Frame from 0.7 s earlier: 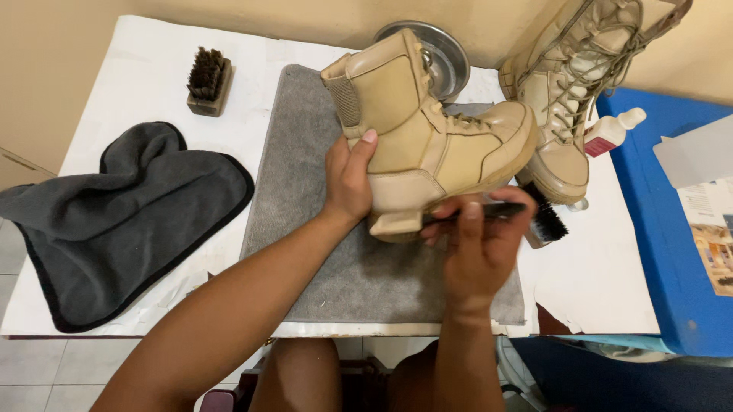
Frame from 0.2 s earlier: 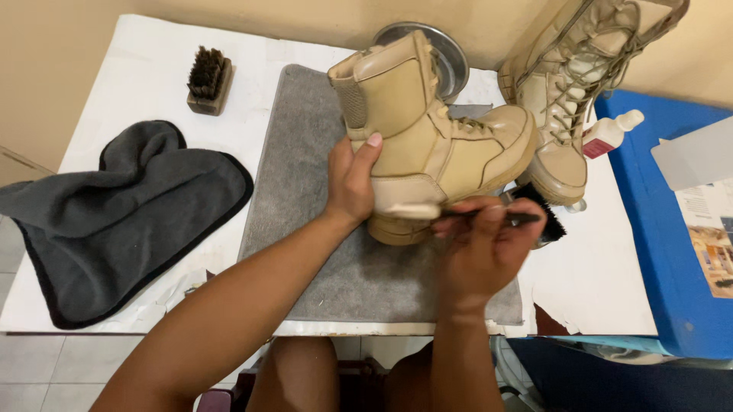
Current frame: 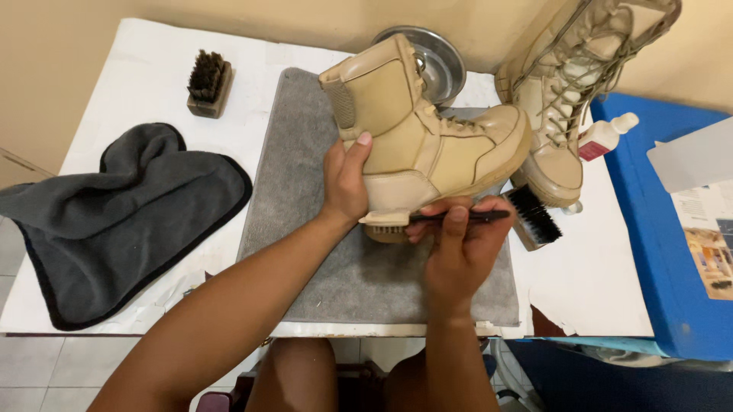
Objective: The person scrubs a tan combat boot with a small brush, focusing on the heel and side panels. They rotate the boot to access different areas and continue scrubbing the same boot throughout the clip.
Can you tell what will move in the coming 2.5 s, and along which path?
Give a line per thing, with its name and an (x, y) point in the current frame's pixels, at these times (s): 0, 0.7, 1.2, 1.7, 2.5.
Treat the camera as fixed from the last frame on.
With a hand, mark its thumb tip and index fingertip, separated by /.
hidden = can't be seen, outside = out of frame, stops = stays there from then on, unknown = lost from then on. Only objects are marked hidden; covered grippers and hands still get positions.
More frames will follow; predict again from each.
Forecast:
small black-handled brush with white bristles: (434, 217) (434, 218) (453, 211) (447, 219) (441, 217)
right hand: (466, 210)/(479, 211) (463, 210)/(476, 212) (492, 208)/(500, 210) (485, 217)/(494, 219) (477, 213)/(489, 213)

